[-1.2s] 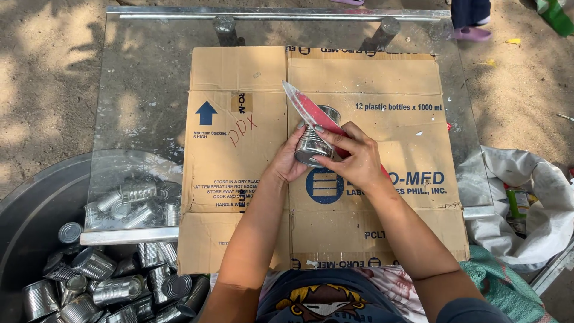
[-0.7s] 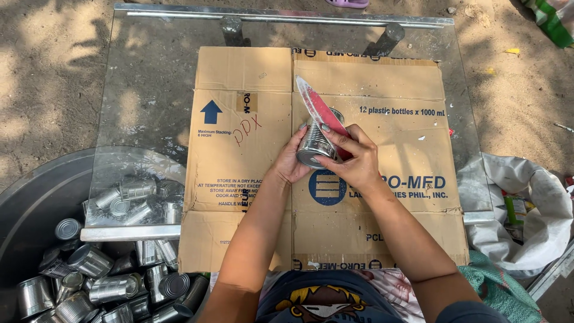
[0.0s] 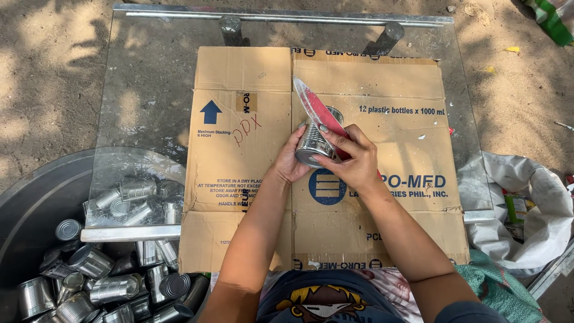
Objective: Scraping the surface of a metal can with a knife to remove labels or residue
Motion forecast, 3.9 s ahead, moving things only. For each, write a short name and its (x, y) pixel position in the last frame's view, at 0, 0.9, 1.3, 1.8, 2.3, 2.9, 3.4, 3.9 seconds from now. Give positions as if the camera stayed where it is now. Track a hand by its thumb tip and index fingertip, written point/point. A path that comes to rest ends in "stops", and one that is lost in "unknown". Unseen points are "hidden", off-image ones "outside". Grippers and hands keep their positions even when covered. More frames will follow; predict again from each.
red knife: (334, 127) (338, 131) (339, 128) (334, 137) (336, 135) (339, 135) (338, 134) (331, 141)
left hand: (303, 121)/(319, 128) (308, 121)/(322, 127) (311, 126)/(316, 113) (308, 130)/(313, 121) (309, 128)/(313, 114) (310, 132)/(315, 116) (309, 131)/(314, 114) (304, 131)/(315, 125)
right hand: (313, 154)/(321, 130) (318, 156)/(325, 133) (319, 157)/(325, 131) (320, 157)/(318, 141) (319, 159)/(320, 138) (321, 160)/(323, 137) (319, 161)/(323, 136) (314, 164)/(314, 144)

